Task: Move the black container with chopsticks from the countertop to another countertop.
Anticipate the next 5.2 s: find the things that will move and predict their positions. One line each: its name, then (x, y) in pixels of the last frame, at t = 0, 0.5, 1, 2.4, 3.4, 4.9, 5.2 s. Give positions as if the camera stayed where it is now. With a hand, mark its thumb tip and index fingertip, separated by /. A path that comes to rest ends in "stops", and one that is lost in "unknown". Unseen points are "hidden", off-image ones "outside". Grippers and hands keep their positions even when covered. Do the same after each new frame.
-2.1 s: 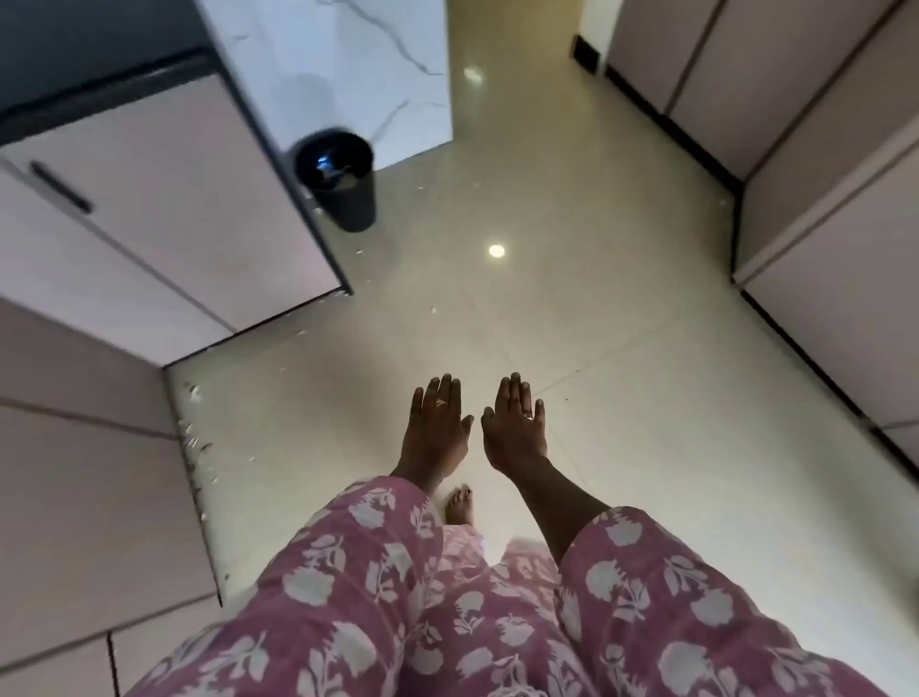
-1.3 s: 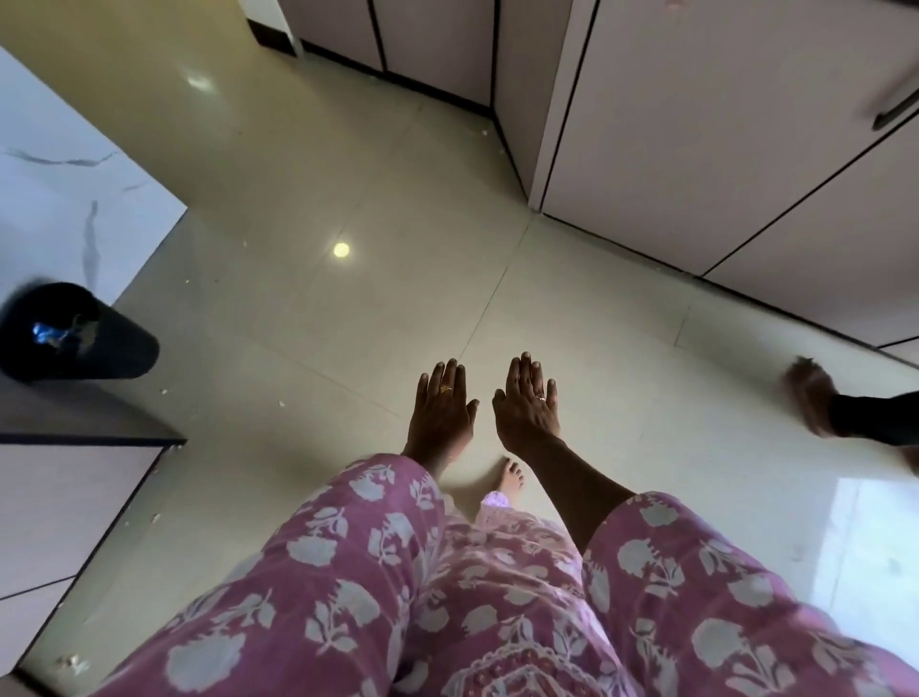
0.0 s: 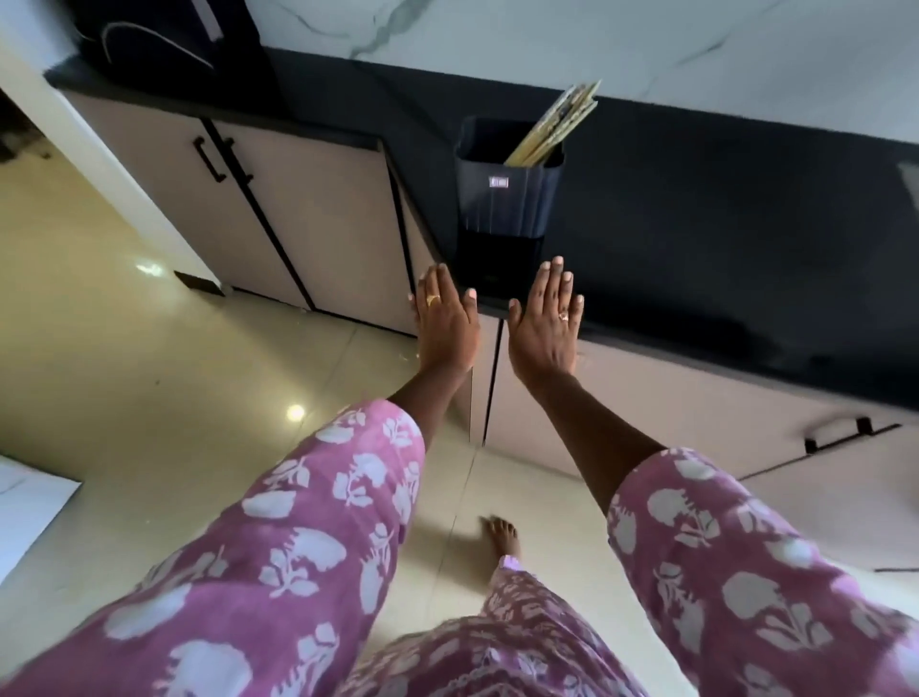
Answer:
black ribbed container: (508, 180) (509, 180) (489, 164) outside hidden hidden hidden
left hand: (466, 292)/(439, 266) (461, 137)/(446, 167) (447, 169)/(453, 171) outside unknown
right hand: (519, 303)/(551, 267) (555, 149)/(583, 161) (546, 170)/(550, 160) outside unknown

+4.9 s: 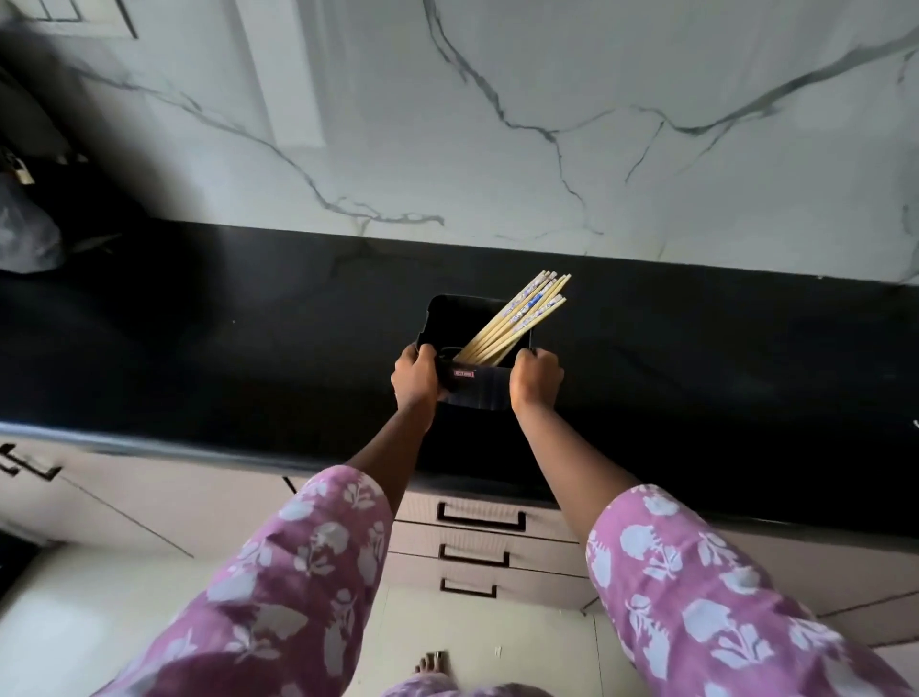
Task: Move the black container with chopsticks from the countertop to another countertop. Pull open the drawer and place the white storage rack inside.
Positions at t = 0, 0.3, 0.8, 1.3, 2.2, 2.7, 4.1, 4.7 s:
black ribbed container: (475, 355) (468, 329) stops
drawer with black handle: (481, 512) (481, 512) (481, 512) (481, 512) (481, 514) (480, 526) outside (464, 690)
left hand: (427, 351)/(437, 349) (422, 313)/(429, 316) (422, 303)/(420, 316) (419, 400)/(426, 388) (468, 534)/(472, 523) (468, 567)/(474, 556) outside outside
right hand: (529, 356)/(519, 362) (517, 327)/(513, 331) (513, 308)/(501, 329) (520, 409)/(509, 421) (479, 534)/(479, 512) (478, 557)/(474, 538) outside outside

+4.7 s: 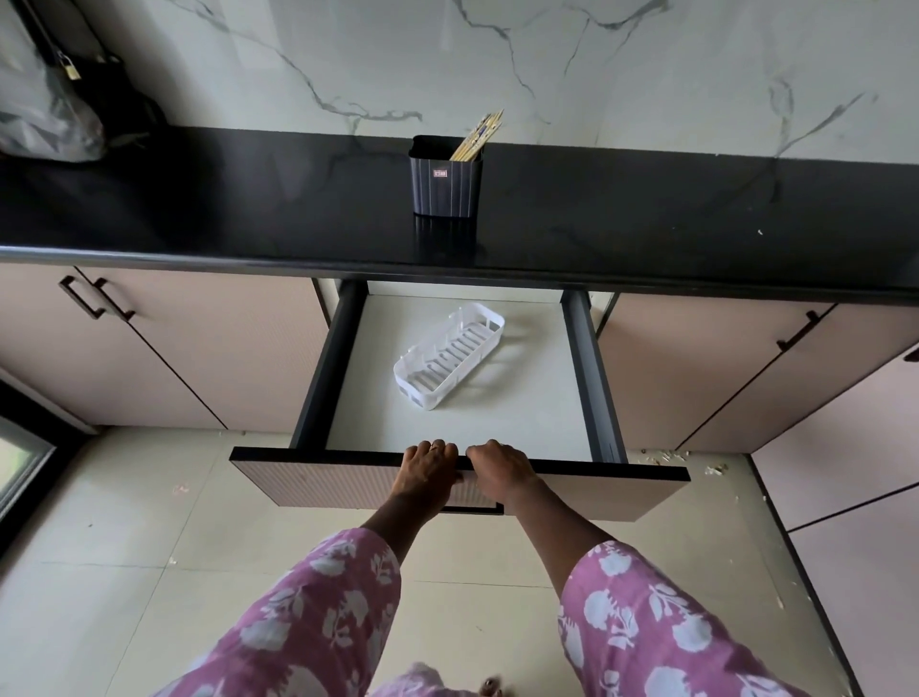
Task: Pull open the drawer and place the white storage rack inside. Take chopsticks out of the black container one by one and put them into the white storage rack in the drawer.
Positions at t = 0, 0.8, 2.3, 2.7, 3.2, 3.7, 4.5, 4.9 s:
black ribbed container: (445, 177) (445, 177) (445, 177) (445, 177) (445, 177) (448, 178) (508, 185) (507, 185)
white slotted storage rack: (449, 355) (449, 336) (458, 378) stops
left hand: (458, 467)/(448, 454) (412, 367)/(402, 383) (384, 391)/(395, 367) (384, 360)/(379, 340) (417, 255)/(409, 237) (434, 274)/(413, 240) stops
right hand: (487, 461)/(479, 461) (483, 325)/(495, 315) (533, 398)/(528, 403) (522, 360)/(530, 362) (455, 195)/(466, 159) (463, 173)/(471, 173) (549, 138)/(562, 147) (573, 141)/(588, 143)

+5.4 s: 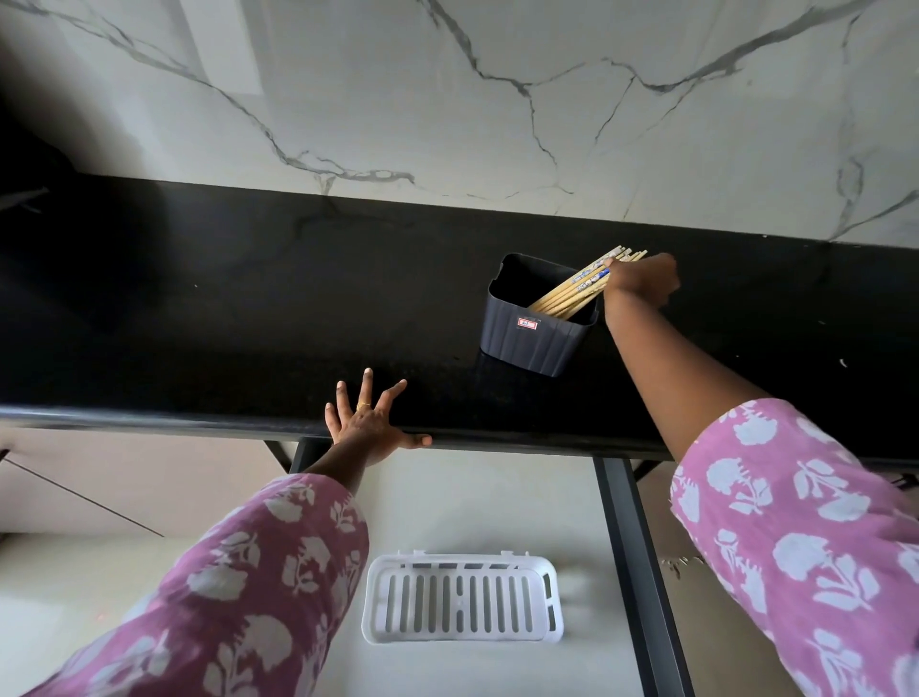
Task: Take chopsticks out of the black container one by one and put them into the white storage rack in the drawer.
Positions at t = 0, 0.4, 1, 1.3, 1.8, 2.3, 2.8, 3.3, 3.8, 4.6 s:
wooden chopstick with patterned end: hidden (571, 275) (611, 233) (540, 336) (449, 563) (442, 587) (457, 582) stops
left hand: (430, 441)/(400, 378) (430, 441)/(401, 378) (410, 430)/(401, 381) stops
right hand: (608, 262)/(633, 264) (548, 295)/(549, 289) (607, 237)/(608, 231) (536, 340)/(536, 335) (451, 556)/(437, 559) (440, 580)/(419, 575) (444, 582)/(428, 575) (449, 590)/(435, 589) (456, 590)/(443, 597) (578, 321)/(572, 321)

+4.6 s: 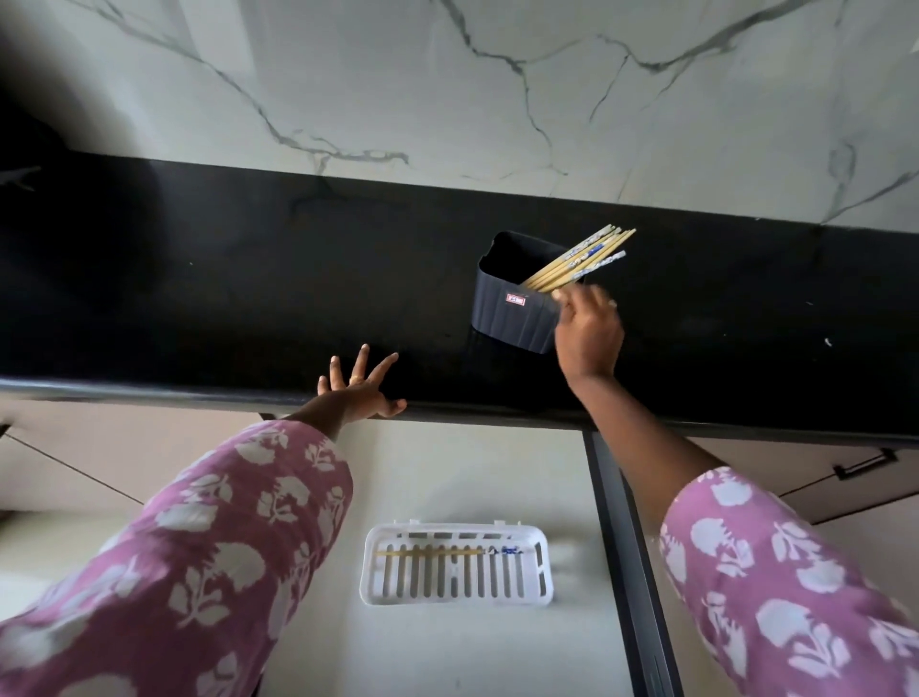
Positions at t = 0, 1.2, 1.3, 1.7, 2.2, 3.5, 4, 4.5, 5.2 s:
wooden chopstick with patterned end: (569, 277) (562, 264) (561, 266) (583, 251) (596, 235) (512, 303) (483, 399) (454, 544) (454, 564)
left hand: (403, 408)/(393, 356) (403, 405)/(393, 354) (403, 406)/(394, 354) (404, 407)/(394, 356) (477, 290)/(463, 308) (514, 256)/(518, 255) (397, 333)/(392, 339) (389, 376)/(382, 352) (406, 381)/(382, 348)
right hand: (566, 295)/(559, 295) (576, 243)/(586, 247) (576, 244)/(592, 248) (605, 223)/(608, 231) (662, 222)/(655, 230) (512, 324)/(516, 313) (482, 410)/(484, 394) (473, 548)/(470, 559) (463, 561)/(447, 563)

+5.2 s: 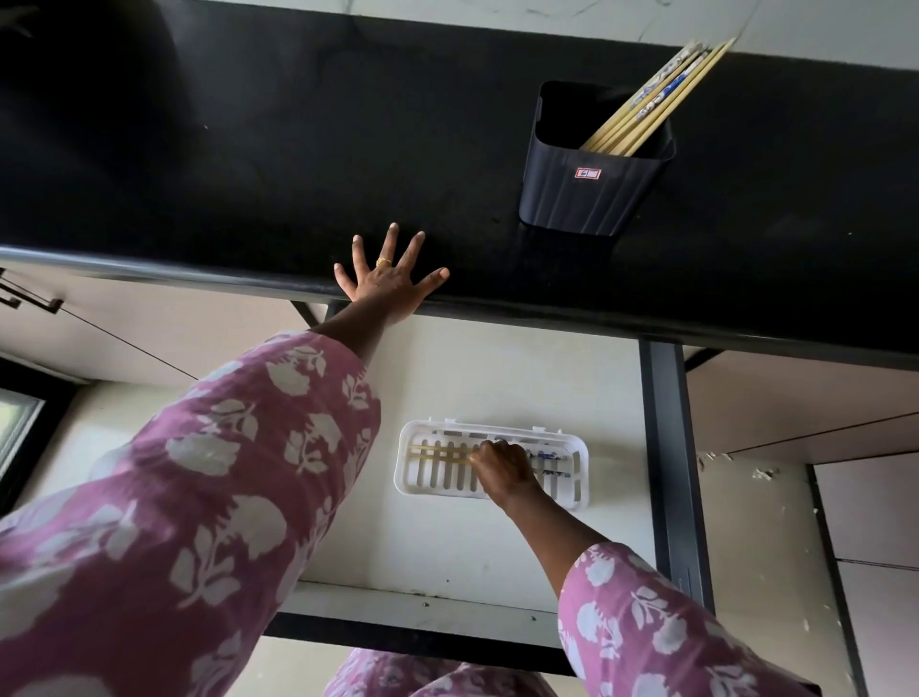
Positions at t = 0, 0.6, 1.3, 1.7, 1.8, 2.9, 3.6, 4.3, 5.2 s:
wooden chopstick with patterned end: hidden hidden (663, 113) (662, 119) (660, 116) outside (496, 355) (486, 463) (486, 467)
right hand: (497, 462)/(481, 463) (514, 417)/(508, 417) (690, 90)/(700, 96) (684, 114)/(706, 108) (676, 107)/(693, 112) outside (485, 333)/(484, 336) (478, 454)/(459, 448) (475, 513)/(469, 493)

